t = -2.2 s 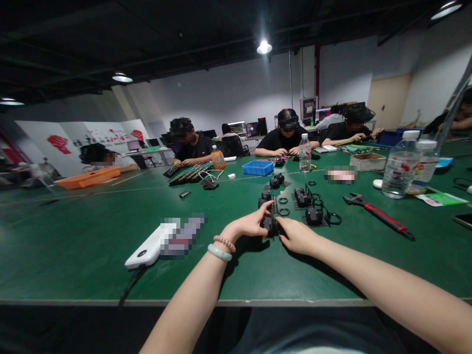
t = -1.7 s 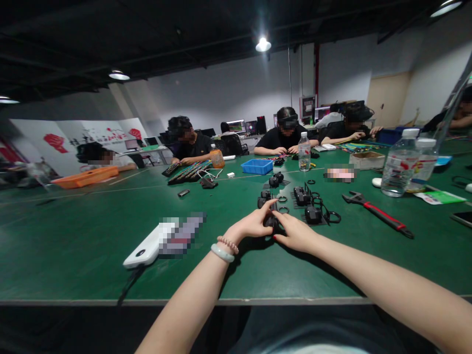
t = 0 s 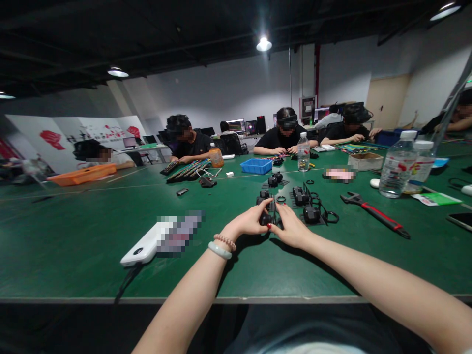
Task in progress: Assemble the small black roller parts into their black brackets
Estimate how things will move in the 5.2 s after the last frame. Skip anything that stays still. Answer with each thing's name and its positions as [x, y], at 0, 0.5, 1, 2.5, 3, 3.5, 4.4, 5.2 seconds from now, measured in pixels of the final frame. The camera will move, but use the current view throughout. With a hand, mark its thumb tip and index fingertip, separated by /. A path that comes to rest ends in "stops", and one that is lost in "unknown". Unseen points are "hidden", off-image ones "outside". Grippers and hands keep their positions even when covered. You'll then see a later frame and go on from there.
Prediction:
black roller bracket assembly: [267, 218] [261, 211] stops
black roller bracket assembly: [263, 197] [263, 199] [264, 201] [243, 199] [249, 197] [255, 194] stops
black roller bracket assembly: [311, 213] [311, 213] [311, 213] [311, 213] [314, 213] [317, 212] [311, 215] [310, 229]
left hand: [268, 229]/[274, 200] [259, 208]/[263, 189] [262, 205]/[261, 192] [252, 207]/[251, 194] [256, 196]/[254, 181] [321, 226]/[324, 200] [301, 227]/[311, 209] [300, 235]/[310, 221]
right hand: [270, 226]/[275, 204] [266, 198]/[275, 187] unknown

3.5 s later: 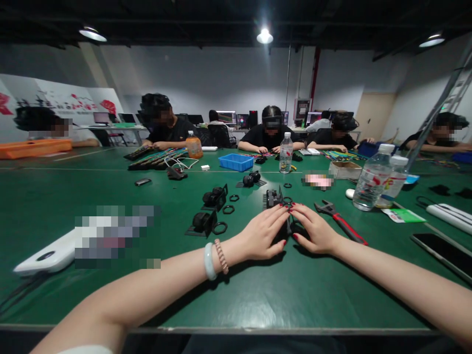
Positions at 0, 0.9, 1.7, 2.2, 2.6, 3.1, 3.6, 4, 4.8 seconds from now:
black roller bracket assembly: [284, 227] [278, 229] [274, 246] stops
left hand: [284, 245]/[292, 216] [262, 244]/[277, 224] [258, 255]/[272, 239] [258, 253]/[270, 240] [259, 253]/[271, 241] [262, 256]/[273, 244] stops
right hand: [297, 233]/[290, 211] [293, 237]/[284, 217] [286, 260]/[277, 233] [287, 258]/[279, 228] [286, 260]/[279, 226] [283, 262]/[276, 229] stops

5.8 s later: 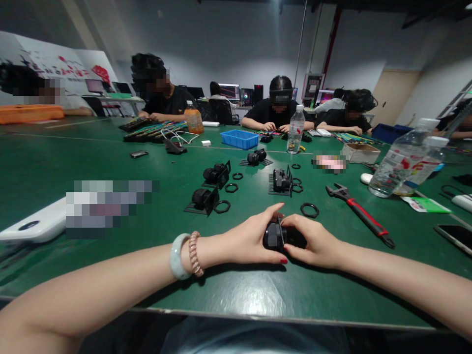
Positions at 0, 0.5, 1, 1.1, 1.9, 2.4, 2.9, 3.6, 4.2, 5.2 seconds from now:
large black ring nut: [310, 209] [310, 209] [307, 214] [307, 214] [306, 217] [289, 222] [283, 232] [286, 228] [281, 239] [285, 237]
left hand: [285, 263]/[287, 207] [281, 257]/[284, 207] [278, 256]/[282, 205] [278, 255]/[282, 205] [277, 255]/[282, 204] [281, 251]/[284, 203] [279, 250]/[283, 203] [283, 246]/[285, 202] [281, 258]/[286, 208] [280, 255]/[285, 206]
right hand: [288, 249]/[281, 233] [290, 249]/[280, 231] [300, 222]/[297, 206] [301, 221]/[298, 207] [303, 221]/[293, 211] [290, 234]/[279, 216] [290, 250]/[281, 226] [290, 249]/[286, 221] [286, 258]/[282, 232] [287, 254]/[282, 229]

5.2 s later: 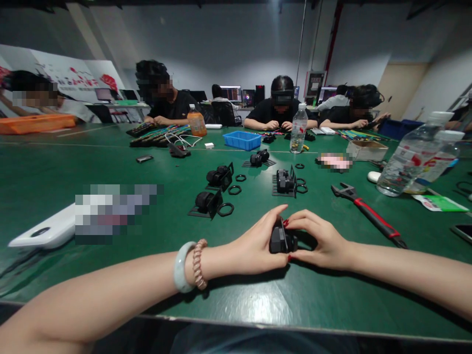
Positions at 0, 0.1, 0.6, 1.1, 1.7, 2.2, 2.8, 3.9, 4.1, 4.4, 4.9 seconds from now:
black roller bracket assembly: [281, 240] [281, 239] [282, 239] [281, 240] [281, 238] [282, 221] [287, 210] stops
large black ring nut: [290, 242] [290, 241] [290, 241] [290, 241] [289, 240] [290, 221] [294, 211] stops
left hand: [285, 259]/[289, 208] [286, 259]/[290, 208] [286, 258]/[289, 207] [287, 259]/[289, 207] [288, 259]/[290, 207] [289, 237]/[290, 196] [294, 224]/[293, 186] [293, 225]/[295, 188] stops
right hand: [293, 259]/[287, 232] [293, 259]/[287, 232] [294, 261]/[287, 233] [295, 259]/[286, 234] [294, 258]/[286, 232] [292, 236]/[287, 215] [297, 223]/[291, 206] stops

